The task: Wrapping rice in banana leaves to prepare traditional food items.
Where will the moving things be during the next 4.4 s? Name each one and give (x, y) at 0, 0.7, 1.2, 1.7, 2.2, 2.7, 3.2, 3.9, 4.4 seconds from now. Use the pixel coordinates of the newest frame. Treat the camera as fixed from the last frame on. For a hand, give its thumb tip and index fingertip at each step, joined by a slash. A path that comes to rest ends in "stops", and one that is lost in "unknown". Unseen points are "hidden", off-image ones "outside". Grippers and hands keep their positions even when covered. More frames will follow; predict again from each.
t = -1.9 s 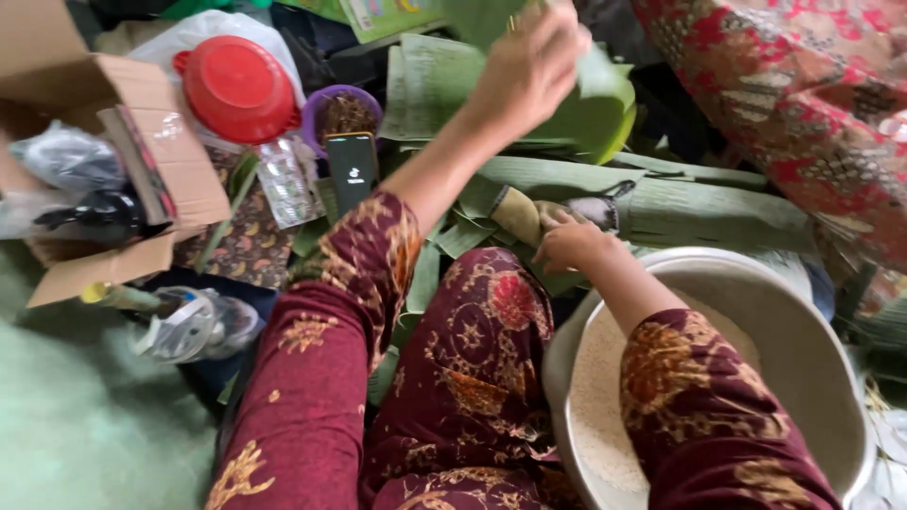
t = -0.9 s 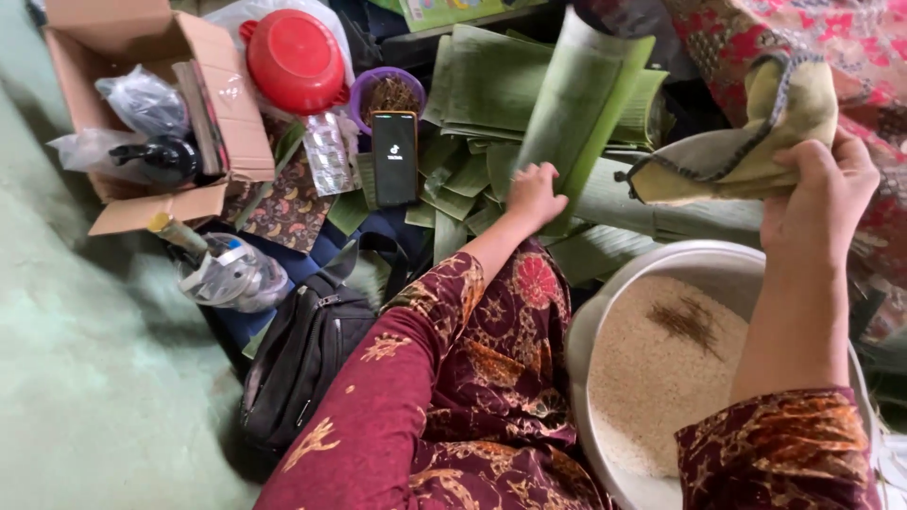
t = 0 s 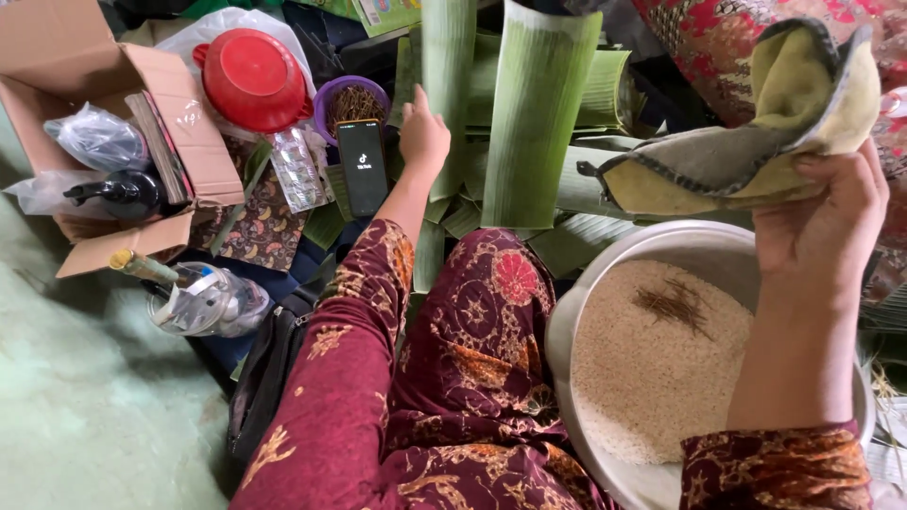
olive-yellow wiping cloth: (765, 142) (762, 174) (387, 329) (520, 222) (420, 297) (551, 221) stops
wide banana leaf piece: (537, 116) (514, 144) (468, 322) (443, 338) (436, 343) (465, 320) (498, 387) (540, 373) (596, 381)
curled banana leaf piece: (448, 78) (423, 147) stops
left hand: (437, 114)/(413, 85) (438, 168)/(441, 133) (385, 358)/(402, 339) (384, 351)/(385, 346) (405, 331)/(411, 309) (405, 281)/(421, 292) (391, 249)/(382, 202) (515, 308)/(528, 296) (559, 340)/(601, 330)
right hand: (804, 170)/(824, 109) (803, 221)/(832, 149) (410, 369)/(380, 343) (524, 218)/(534, 215) (442, 345)/(430, 309) (522, 274)/(521, 272) (595, 396)/(594, 379) (646, 391)/(644, 354) (633, 368)/(630, 353)

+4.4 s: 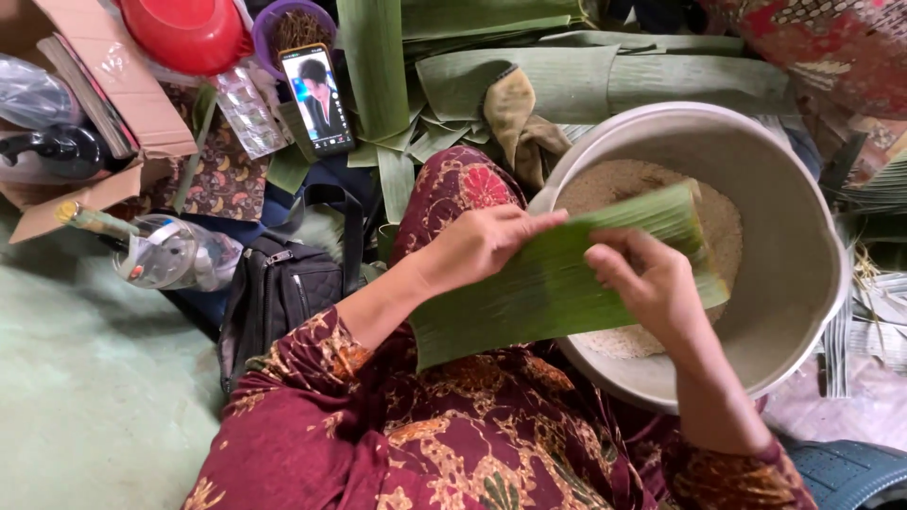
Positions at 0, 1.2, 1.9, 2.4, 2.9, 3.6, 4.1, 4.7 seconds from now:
wide banana leaf piece: (567, 276) (547, 290) (584, 273) (596, 336) (608, 403) (584, 383) (578, 348) (527, 294)
left hand: (525, 238)/(563, 218) (529, 209)/(528, 211) (472, 167)/(526, 259) (552, 281)/(653, 312) (567, 327)/(623, 333) (544, 322)/(577, 315) (505, 320)/(515, 318) (506, 363)/(497, 349)
right hand: (599, 252)/(596, 240) (590, 314)/(618, 308) (666, 320)/(673, 304) unknown

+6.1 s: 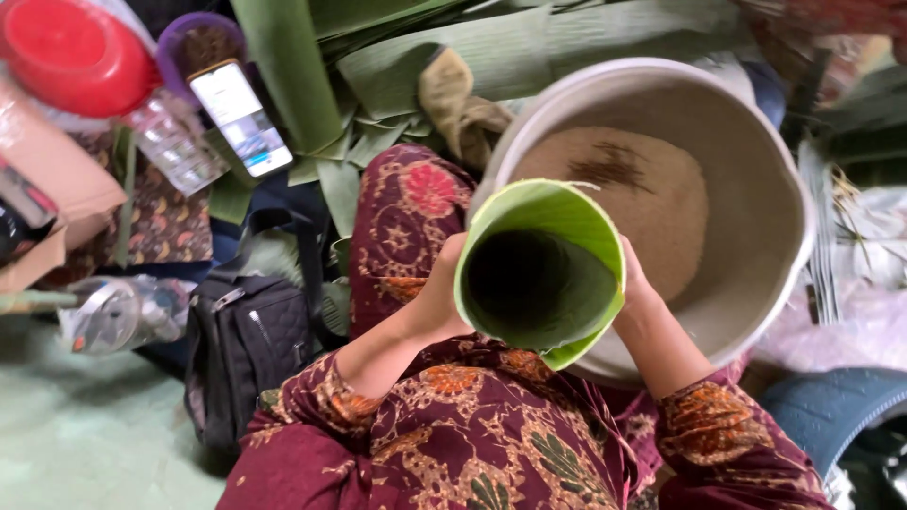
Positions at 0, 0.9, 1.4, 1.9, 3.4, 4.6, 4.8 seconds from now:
wide banana leaf piece: (540, 272) (623, 245) (646, 242) (643, 218) (697, 293) (602, 243) (539, 260)
left hand: (533, 299)/(526, 272) (605, 291)/(599, 270) (612, 296)/(610, 260) (617, 321)/(605, 313) (233, 182)/(210, 125) (410, 181)/(423, 168) (515, 289)/(509, 272)
right hand: (620, 260)/(607, 258) (827, 200)/(794, 229) (837, 214)/(794, 246) (633, 255)/(631, 272) (722, 312)/(733, 272) (601, 281)/(607, 270) (545, 276)/(552, 263)

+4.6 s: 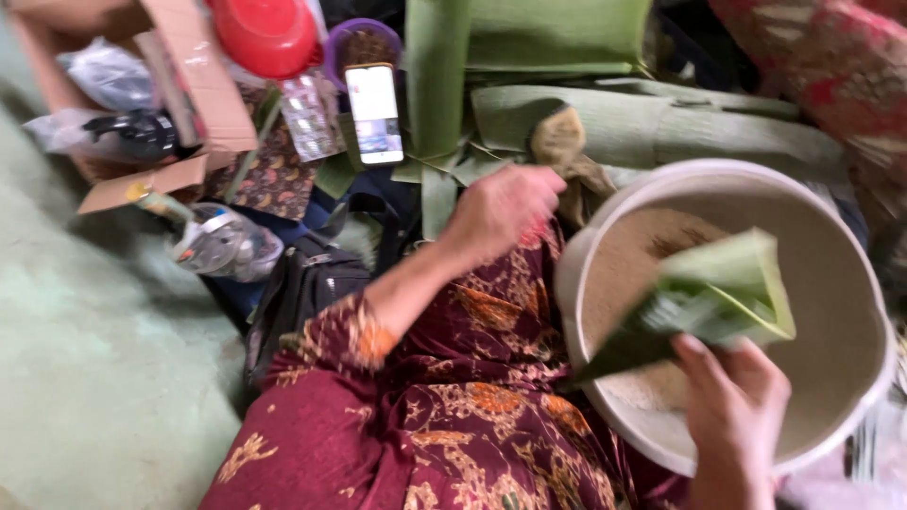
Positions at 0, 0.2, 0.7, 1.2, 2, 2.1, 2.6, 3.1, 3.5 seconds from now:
wide banana leaf piece: (694, 305) (641, 299) (628, 311) (626, 377) (644, 344) (659, 355) (619, 373) (616, 356) (616, 348)
left hand: (542, 195)/(552, 189) (622, 314)/(615, 299) (626, 330)/(633, 306) (605, 351)/(639, 360) (607, 392)/(643, 327) (608, 392)/(660, 365) (613, 403)/(618, 367) (601, 363)/(598, 356) (610, 352)/(598, 353)
right hand: (684, 339)/(691, 331) (636, 317)/(644, 307) (670, 332)/(667, 284) (671, 363)/(637, 330) (676, 351)/(670, 330) (687, 368)/(665, 330) (627, 385)/(638, 384) (653, 299)/(647, 293) (678, 270)/(676, 263)

